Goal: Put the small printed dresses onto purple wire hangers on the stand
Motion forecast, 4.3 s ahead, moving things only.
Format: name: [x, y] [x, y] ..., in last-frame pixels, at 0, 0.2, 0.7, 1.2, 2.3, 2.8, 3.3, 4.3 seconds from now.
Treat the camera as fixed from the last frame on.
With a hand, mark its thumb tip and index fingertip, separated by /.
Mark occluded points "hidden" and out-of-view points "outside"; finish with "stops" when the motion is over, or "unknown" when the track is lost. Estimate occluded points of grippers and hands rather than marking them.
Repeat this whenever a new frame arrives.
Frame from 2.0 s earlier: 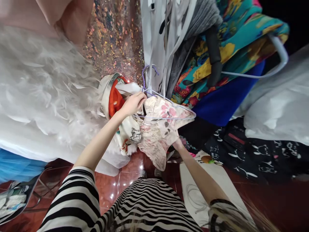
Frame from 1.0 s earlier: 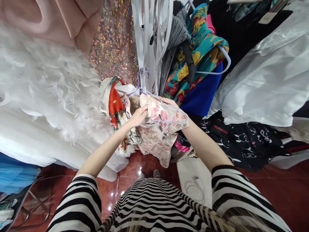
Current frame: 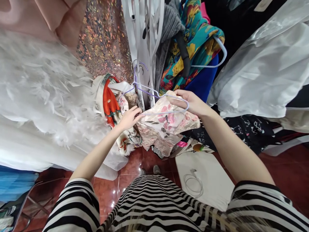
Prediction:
cream and pink floral dress: [164, 125] [165, 128] [163, 130] [160, 131] [161, 151] [158, 153] [149, 156] [139, 149]
pale lavender wire hanger: [152, 103] [153, 102] [146, 100] stops
left hand: [144, 114]/[139, 118] [143, 113]/[139, 119] [140, 112]/[137, 118] [141, 112]/[139, 117] [140, 136]/[149, 132] [140, 149]/[141, 151] [134, 161]/[138, 161] [128, 143]/[130, 128]
right hand: [167, 103]/[169, 102] [175, 109]/[176, 104] [174, 115]/[180, 119] [181, 117]/[193, 128] [150, 141]/[158, 143] [160, 133]/[160, 134] [145, 150]/[155, 148] [141, 131]/[144, 135]

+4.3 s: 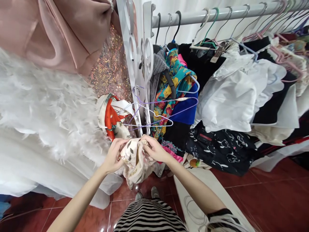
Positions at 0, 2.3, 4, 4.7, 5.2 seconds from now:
cream and pink floral dress: [137, 161] [118, 129] [108, 132] [108, 132] [105, 137]
left hand: [127, 155]/[129, 141] [117, 101]/[120, 98] [107, 104]/[112, 101] [114, 124]/[111, 112] [111, 126]/[113, 115]
right hand: [139, 144]/[141, 148] [120, 106]/[117, 101] [117, 113]/[115, 107] unknown

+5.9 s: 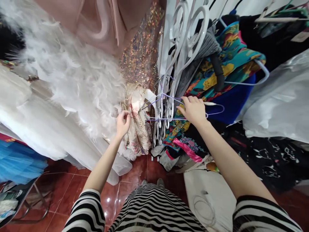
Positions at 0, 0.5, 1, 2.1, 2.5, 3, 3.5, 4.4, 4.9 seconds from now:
pale lavender wire hanger: [169, 109] [171, 108] [172, 106] [168, 109] [160, 110] stops
purple wire hanger: [174, 108] [172, 108] [173, 106] [170, 109] [161, 110] stops
left hand: [128, 115]/[131, 115] [138, 113]/[141, 105] [137, 115]/[139, 111] [132, 120]/[133, 119] [127, 115]/[127, 110] [121, 119]/[122, 115] [122, 128]/[120, 127] [125, 135]/[125, 136] [118, 118]/[112, 110]
right hand: [178, 106]/[178, 100] [184, 104]/[178, 100] [185, 99]/[182, 100] [179, 103]/[186, 106] [174, 106]/[172, 108] [175, 111]/[172, 101] [181, 133]/[173, 126] [169, 155]/[163, 156] [163, 158]/[158, 161]

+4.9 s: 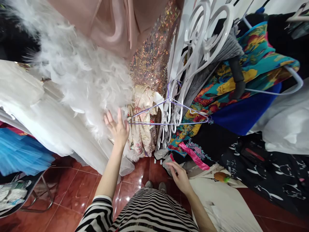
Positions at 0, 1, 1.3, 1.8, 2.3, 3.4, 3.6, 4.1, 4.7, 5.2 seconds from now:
left hand: [125, 121]/[119, 111] [121, 121]/[115, 114] [119, 121]/[120, 119] [117, 127]/[117, 126] [122, 142]/[124, 141] [152, 146]/[153, 149] [157, 149]/[153, 155] [163, 156]/[164, 161] [151, 159]/[154, 158] [147, 167]/[149, 167]
right hand: [169, 165]/[163, 167] [160, 168]/[156, 169] [160, 170]/[155, 171] [164, 169]/[159, 170] [169, 173]/[163, 174] [174, 152]/[174, 158] [174, 148]/[177, 159] [172, 159]/[172, 164] [171, 149]/[175, 137] [166, 162]/[166, 153]

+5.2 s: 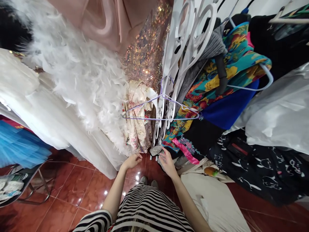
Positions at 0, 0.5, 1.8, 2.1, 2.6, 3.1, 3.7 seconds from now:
cream and pink floral dress: [137, 115] [137, 115] [137, 115] [139, 115] [143, 110] [142, 113] [142, 110]
left hand: [140, 160]/[142, 161] [133, 143]/[133, 144] [141, 91]/[139, 83] [137, 83]/[139, 82] [132, 76]/[137, 78] [142, 86]/[142, 84] [138, 76]/[141, 74]
right hand: [158, 156]/[158, 148] [153, 153]/[151, 147] [154, 160]/[152, 158] [159, 160]/[157, 153] [152, 124]/[151, 117] [150, 119]/[151, 117] [150, 116]/[152, 104]

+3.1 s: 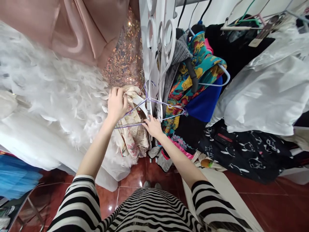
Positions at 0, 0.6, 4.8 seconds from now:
cream and pink floral dress: [130, 119] [130, 117] [176, 144]
pale lavender wire hanger: [150, 113] [150, 113] [157, 111]
purple wire hanger: [151, 113] [151, 113] [159, 111]
left hand: [125, 94]/[126, 92] [121, 85]/[124, 83] [131, 124]/[136, 124]
right hand: [141, 123]/[142, 122] [139, 120]/[140, 109] [184, 137]/[183, 138]

